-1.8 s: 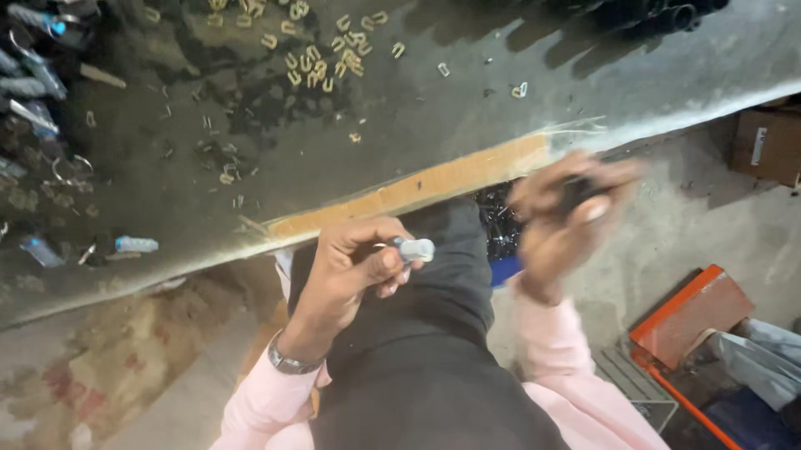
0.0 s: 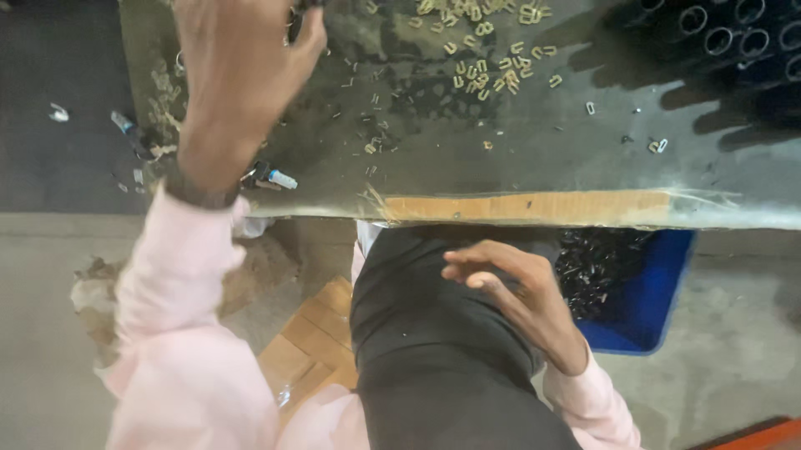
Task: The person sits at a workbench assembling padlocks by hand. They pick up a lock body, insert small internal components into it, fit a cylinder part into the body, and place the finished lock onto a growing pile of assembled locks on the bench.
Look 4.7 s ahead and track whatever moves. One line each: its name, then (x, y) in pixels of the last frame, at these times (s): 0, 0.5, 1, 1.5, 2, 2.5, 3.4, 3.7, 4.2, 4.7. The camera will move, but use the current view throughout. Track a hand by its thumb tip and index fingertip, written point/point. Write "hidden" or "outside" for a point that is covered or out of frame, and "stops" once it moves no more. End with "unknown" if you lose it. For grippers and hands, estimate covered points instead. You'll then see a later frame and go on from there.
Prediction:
silver lock cylinder with keys: hidden (532, 283) (521, 323) (552, 232) (519, 223) (498, 241) (492, 270) (477, 258) (494, 252) (487, 256)
black tubular lock body: hidden hidden hidden hidden hidden hidden outside outside (643, 260) (551, 253)
small brass U-shaped clip: hidden hidden hidden (453, 218) (481, 221) (493, 224) hidden hidden hidden hidden
right hand: (470, 279)/(455, 253) (564, 227)/(536, 252) (567, 320)/(561, 283) (545, 252)/(544, 186) (526, 242)/(513, 221) (491, 261)/(506, 237) outside outside (672, 292)/(659, 248) (552, 266)/(550, 238)

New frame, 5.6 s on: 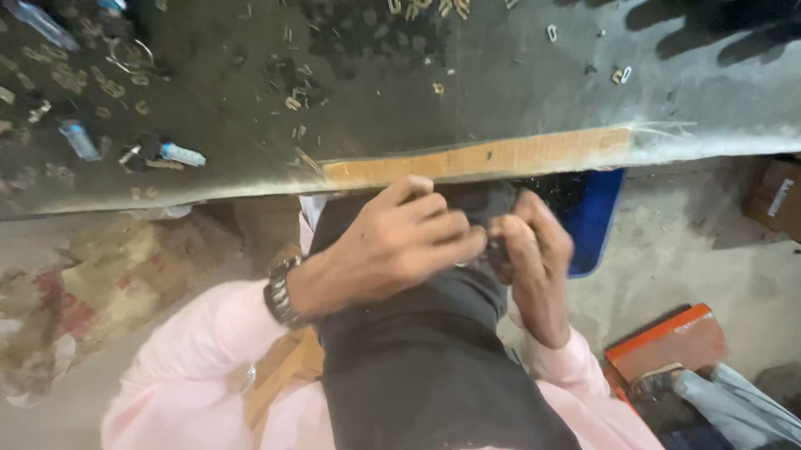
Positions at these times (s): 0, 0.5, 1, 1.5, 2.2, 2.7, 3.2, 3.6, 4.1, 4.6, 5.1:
silver lock cylinder with keys: hidden outside (304, 116) (464, 246) (516, 272) (480, 194) (457, 192) (455, 193) (456, 255) (419, 207) (439, 210)
black tubular lock body: hidden hidden hidden hidden hidden hidden hidden hidden hidden (781, 22) (559, 201)
small brass U-shaped clip: hidden hidden hidden hidden hidden (427, 199) (436, 194) (449, 181) hidden hidden hidden
left hand: (462, 263)/(479, 237) (118, 6)/outside (298, 153)/(276, 123) (427, 118)/(408, 25) (383, 200)/(379, 195) (412, 201)/(413, 187) (420, 198)/(413, 182) (439, 195)/(436, 183) (458, 268)/(460, 236) (430, 217)/(439, 191) (424, 219)/(437, 215)
right hand: (517, 225)/(507, 245) (625, 215)/(601, 189) (453, 196)/(369, 192) (458, 262)/(461, 224) (483, 267)/(501, 241) (486, 210)/(471, 191) (475, 199)/(461, 190) (472, 204)/(462, 197) (490, 258)/(509, 227) (751, 26)/outside (583, 223)/(556, 184)

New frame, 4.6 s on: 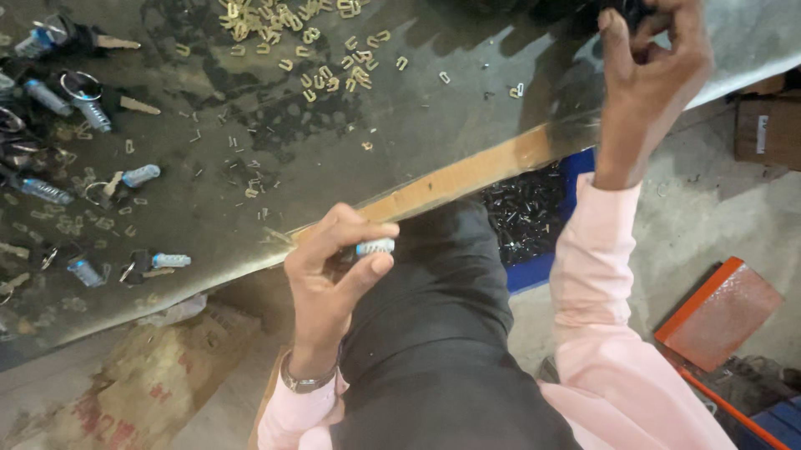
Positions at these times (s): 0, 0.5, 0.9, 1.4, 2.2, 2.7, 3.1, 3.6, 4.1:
silver lock cylinder with keys: (372, 249) (395, 246) (390, 246) (409, 250) (511, 253) hidden hidden hidden hidden
black tubular lock body: (626, 15) (492, 209) (448, 228) (444, 246) (525, 247) hidden hidden hidden hidden
silver lock cylinder with keys: hidden hidden hidden hidden hidden hidden (367, 192) (479, 227) (432, 211)
left hand: (383, 254)/(386, 230) (383, 257)/(396, 250) (381, 257)/(396, 256) (398, 257)/(387, 249) (387, 281)/(386, 240) (90, 125)/(107, 95) (331, 240)/(315, 218) (383, 209)/(333, 134) (363, 244)/(352, 238)
right hand: (604, 24)/(641, 8) (513, 223)/(489, 195) (440, 243)/(460, 211) (462, 227)/(448, 232) (517, 210)/(511, 229) (462, 262)/(445, 231) (393, 216)/(329, 230) (463, 241)/(436, 235) (432, 231)/(407, 202)

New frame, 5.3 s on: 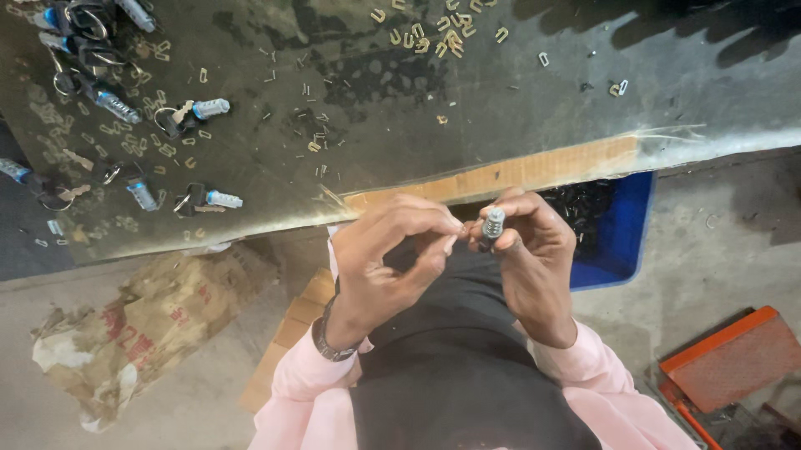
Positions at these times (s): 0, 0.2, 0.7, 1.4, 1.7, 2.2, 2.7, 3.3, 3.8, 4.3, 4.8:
silver lock cylinder with keys: (493, 225) (480, 223) (476, 223) (447, 240) (463, 220) (479, 244) (492, 248) hidden hidden hidden hidden
black tubular lock body: hidden hidden hidden hidden (748, 9) (558, 226) (506, 256) hidden hidden hidden hidden
silver lock cylinder with keys: (206, 110) (206, 110) (206, 110) (206, 110) (206, 110) (206, 110) (206, 110) (202, 108) (465, 208) (503, 218) (489, 215)
small brass U-shaped clip: (462, 231) (470, 219) (471, 216) hidden hidden hidden hidden hidden hidden hidden hidden
left hand: (446, 231)/(446, 221) (454, 229)/(452, 220) (464, 231)/(457, 208) (461, 248)/(452, 225) (442, 228)/(467, 206) (456, 240)/(462, 245) (471, 276)/(480, 269) (204, 118)/(181, 83) (411, 164)/(410, 134) (410, 134)/(397, 94) (429, 225)/(430, 215)
right hand: (501, 233)/(490, 214) (479, 241)/(480, 220) (474, 242)/(480, 227) (731, 14)/(772, 5) (719, 22)/(765, 15) (597, 218)/(561, 212) (509, 226)/(504, 248) (606, 222)/(611, 192) (432, 207)/(425, 200) (500, 224)/(493, 218) (484, 228)/(473, 206)

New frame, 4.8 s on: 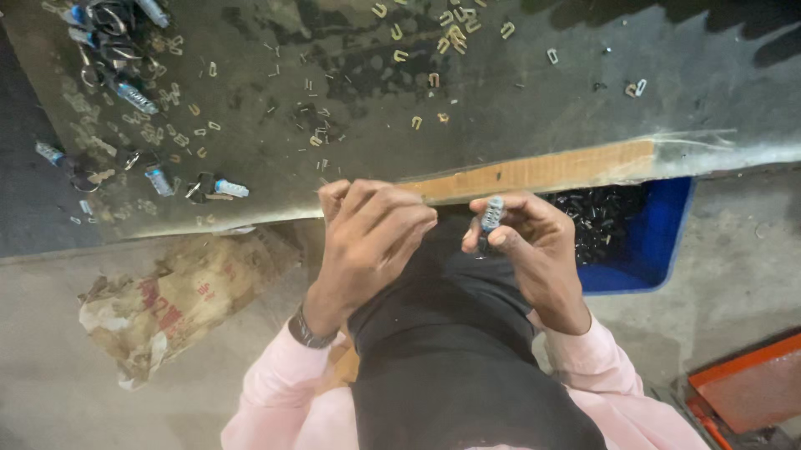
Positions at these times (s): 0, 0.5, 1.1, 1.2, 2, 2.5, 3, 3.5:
silver lock cylinder with keys: (492, 216) (486, 237) (466, 227) (464, 228) (465, 238) (458, 268) (460, 237) (471, 240)
black tubular lock body: hidden hidden hidden hidden hidden outside outside (622, 224)
left hand: (429, 223)/(428, 213) (444, 229)/(443, 219) (432, 229)/(428, 215) (432, 227)/(428, 217) (446, 243)/(440, 217) (461, 284)/(460, 258) (442, 244)/(474, 222) (459, 249)/(467, 250)
right hand: (485, 229)/(477, 206) (480, 252)/(484, 227) (469, 245)/(478, 224) (467, 246)/(474, 225) (460, 256)/(476, 242) outside outside (662, 239)/(615, 208)

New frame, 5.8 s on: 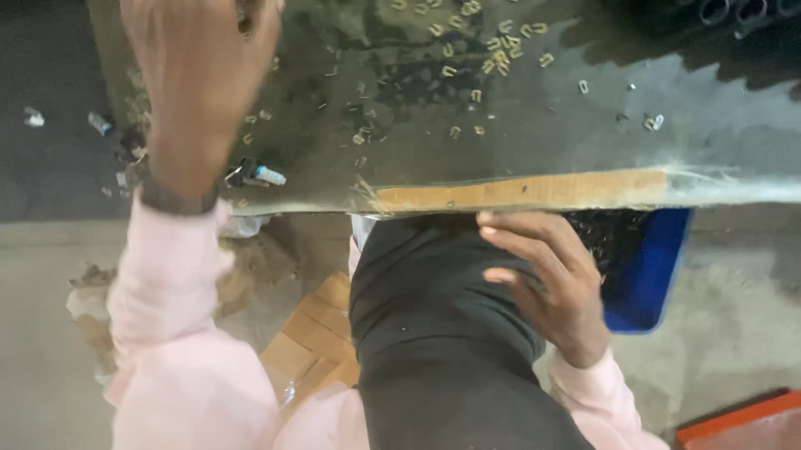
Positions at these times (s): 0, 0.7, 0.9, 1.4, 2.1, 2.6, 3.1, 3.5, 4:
silver lock cylinder with keys: hidden (526, 230) (503, 231) (498, 238) (481, 244) (502, 296) (538, 268) (522, 234) (477, 256)
black tubular lock body: hidden hidden hidden hidden hidden hidden outside outside (567, 265)
small brass U-shaped clip: (454, 131) (450, 188) (456, 196) (470, 219) (476, 236) hidden hidden hidden hidden
right hand: (481, 272)/(498, 227) (531, 239)/(509, 222) (498, 245)/(506, 218) (495, 254)/(499, 230) (481, 262)/(497, 251) (496, 314)/(520, 297) outside outside (569, 285)/(580, 248)

